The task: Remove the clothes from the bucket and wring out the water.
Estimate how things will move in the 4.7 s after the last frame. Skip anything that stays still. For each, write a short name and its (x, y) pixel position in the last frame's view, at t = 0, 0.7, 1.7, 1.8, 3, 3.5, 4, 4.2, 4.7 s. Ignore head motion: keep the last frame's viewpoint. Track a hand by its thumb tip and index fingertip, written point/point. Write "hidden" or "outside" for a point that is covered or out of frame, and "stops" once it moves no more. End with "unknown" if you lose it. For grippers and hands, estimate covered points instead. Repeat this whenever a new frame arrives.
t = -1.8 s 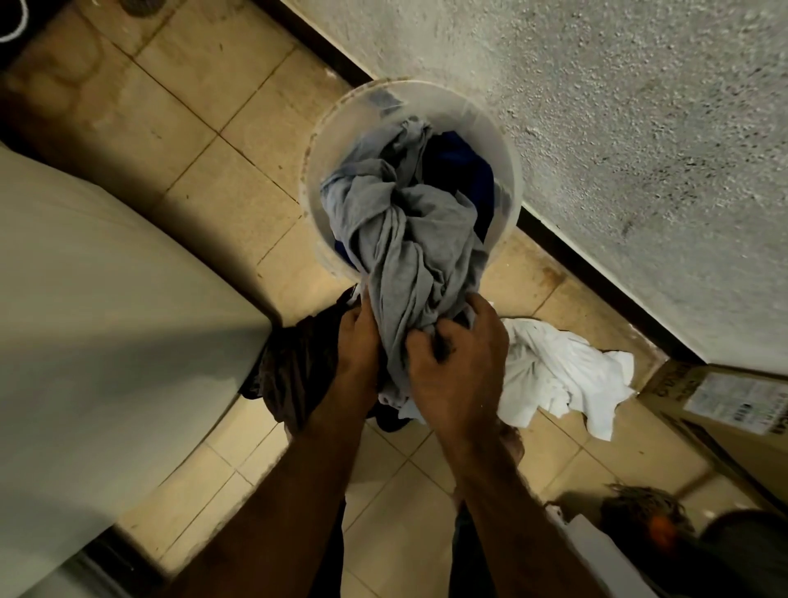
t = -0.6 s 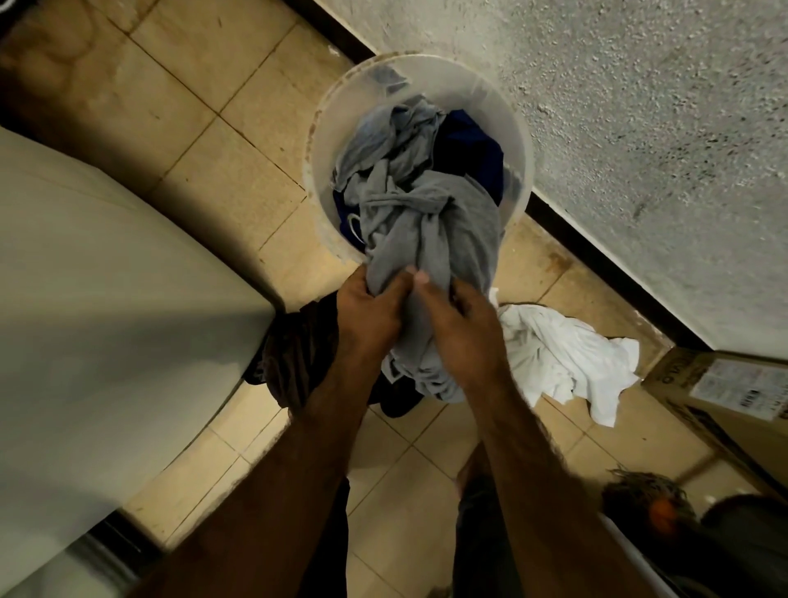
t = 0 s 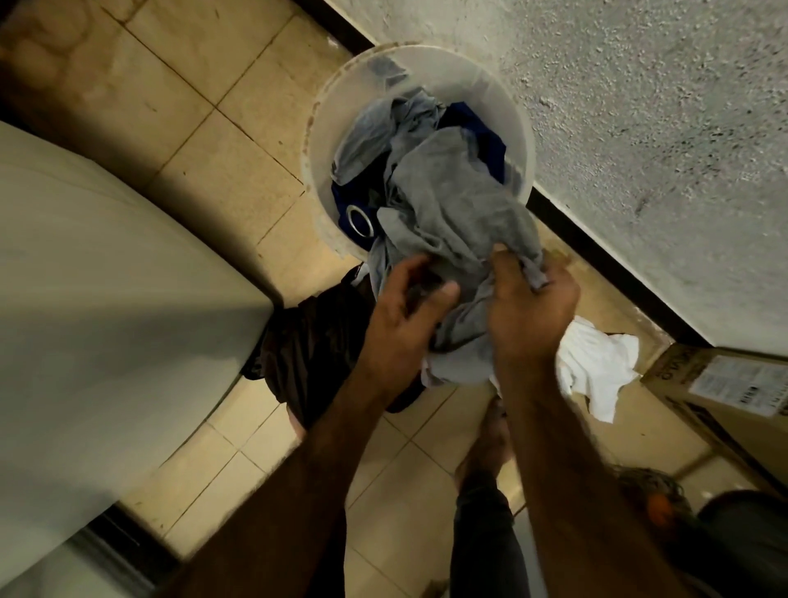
large gray cloth: (449, 234) (433, 243) (446, 256) (444, 261) (390, 312) (416, 332) (410, 333) (406, 329) (422, 318)
left hand: (460, 285)/(441, 260) (445, 276)/(464, 265) (439, 253)/(442, 278) (437, 246)/(432, 269) (331, 275)/(365, 286) (416, 318)/(414, 334) (408, 330)/(417, 316) (399, 244)/(420, 269) (417, 279)/(429, 282)
right hand: (498, 246)/(496, 255) (431, 242)/(468, 212) (452, 254)/(450, 283) (461, 261)/(454, 288) (347, 352)/(334, 359) (422, 262)/(433, 273) (421, 247)/(444, 238) (419, 279)/(412, 261) (434, 271)/(431, 307)

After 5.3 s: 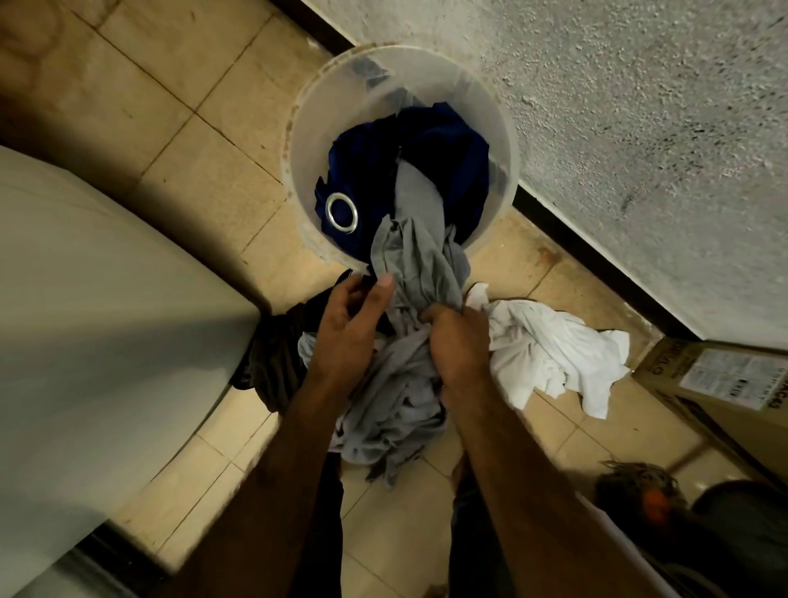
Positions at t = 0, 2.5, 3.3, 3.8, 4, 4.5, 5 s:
large gray cloth: (404, 339) (340, 350) (328, 337) stops
navy curtain with metal eyelets: (404, 145) (404, 145) (400, 174) (407, 210) (413, 220) (415, 235) (428, 256)
left hand: (400, 278)/(389, 270) (332, 300)/(333, 300) (363, 268)/(368, 273) (428, 261)/(421, 284) (419, 307)/(422, 288) (406, 381)/(417, 391) (426, 284)/(432, 280)
right hand: (423, 324)/(419, 306) (385, 315)/(382, 326) (396, 266)/(398, 264) (424, 363)/(431, 393) (444, 303)/(460, 302) (424, 297)/(432, 286) (435, 350)/(429, 357)

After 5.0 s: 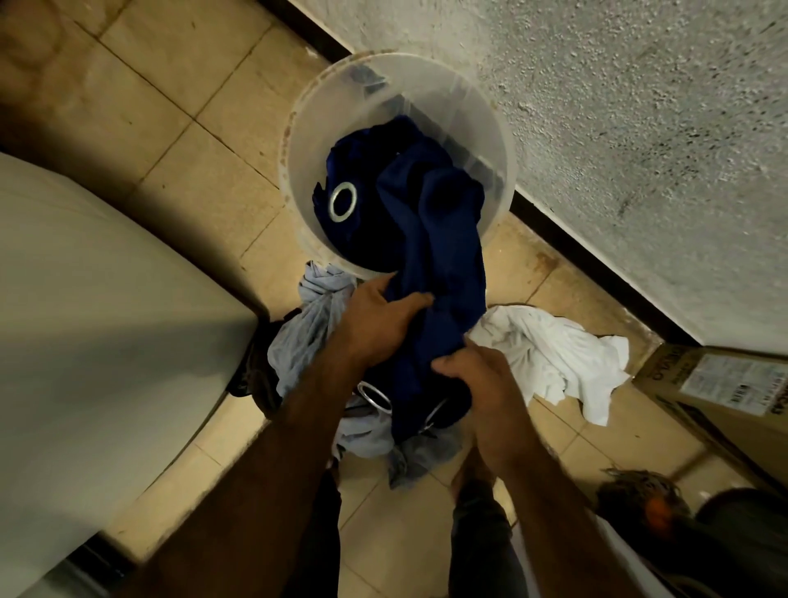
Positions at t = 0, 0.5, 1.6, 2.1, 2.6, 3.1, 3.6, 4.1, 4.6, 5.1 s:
navy curtain with metal eyelets: (425, 259) (417, 300) (420, 262) (423, 268) (401, 303) (397, 304) (367, 320) (386, 318) (366, 332) (369, 344)
left hand: (424, 289)/(430, 284) (415, 352)/(450, 351) (394, 295)/(425, 298) (396, 282)/(394, 265) (378, 273)/(378, 272) (389, 334)/(384, 339) (418, 251)/(353, 220) (381, 305)/(389, 298) (410, 259)/(343, 234) (373, 276)/(366, 288)
right hand: (432, 354)/(427, 362) (434, 268)/(468, 226) (415, 252)/(473, 238) (446, 270)/(448, 270) (393, 287)/(381, 296) (413, 243)/(415, 255) (389, 317)/(374, 315) (383, 251)/(417, 263) (376, 307)/(368, 294) (375, 307)/(368, 314)

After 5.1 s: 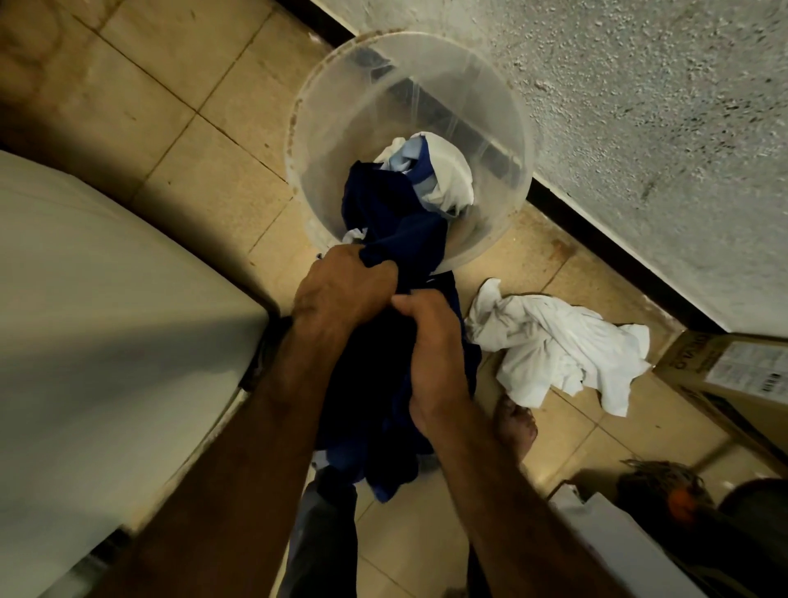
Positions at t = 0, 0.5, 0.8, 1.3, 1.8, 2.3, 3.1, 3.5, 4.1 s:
navy curtain with metal eyelets: (384, 339) (387, 365) (385, 368) (392, 374) (379, 363) (364, 357) stops
light blue and navy garment: (410, 163) (410, 163) (410, 163) (410, 163) (410, 163) (410, 163) (410, 163) (410, 163) (363, 140)
left hand: (386, 267)/(379, 281) (410, 281)/(388, 296) (408, 306)/(422, 289) (388, 361)/(366, 336) (382, 363)/(382, 329) (361, 364)/(355, 334) (397, 220)/(386, 233) (396, 229)/(385, 243) (387, 248)/(376, 258)
right hand: (390, 301)/(382, 308) (406, 291)/(400, 288) (408, 304)/(378, 305) (426, 340)/(462, 339) (383, 353)/(392, 332) (409, 340)/(443, 328) (421, 180)/(424, 185) (393, 215)/(396, 178) (391, 217)/(399, 212)

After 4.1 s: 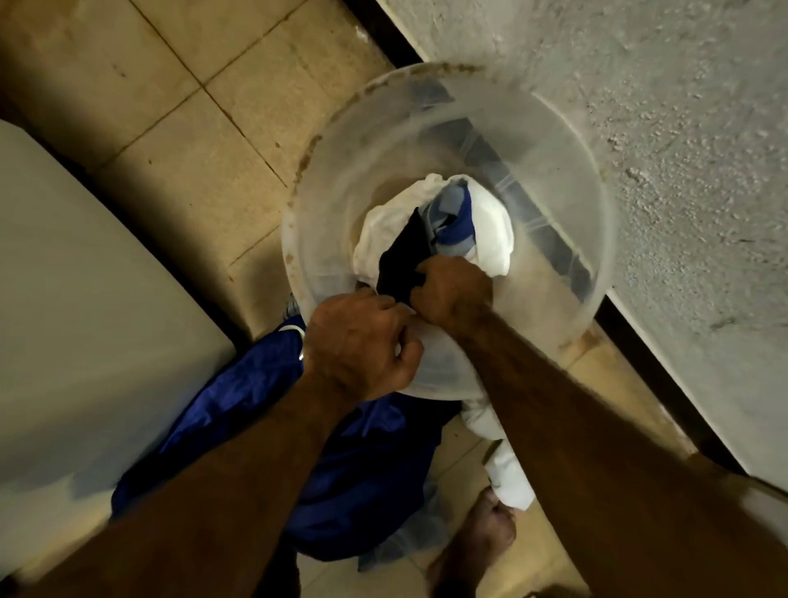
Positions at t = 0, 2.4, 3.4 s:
light blue and navy garment: (425, 247) (306, 455) (302, 481)
left hand: (404, 337)/(387, 344) (270, 430)/(274, 430) (423, 303)/(404, 318)
right hand: (413, 284)/(423, 276) (345, 432)/(336, 426) (445, 286)/(445, 281)

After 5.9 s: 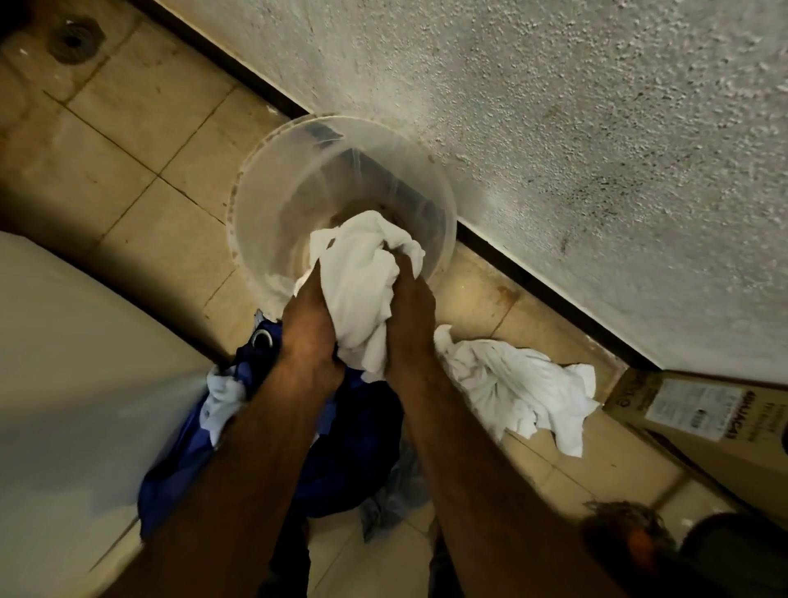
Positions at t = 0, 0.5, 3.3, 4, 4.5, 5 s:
white garment: hidden (516, 363) (551, 386) stops
brown cloth: (345, 218) (345, 218) (358, 247) (309, 409) (290, 398) (312, 386)

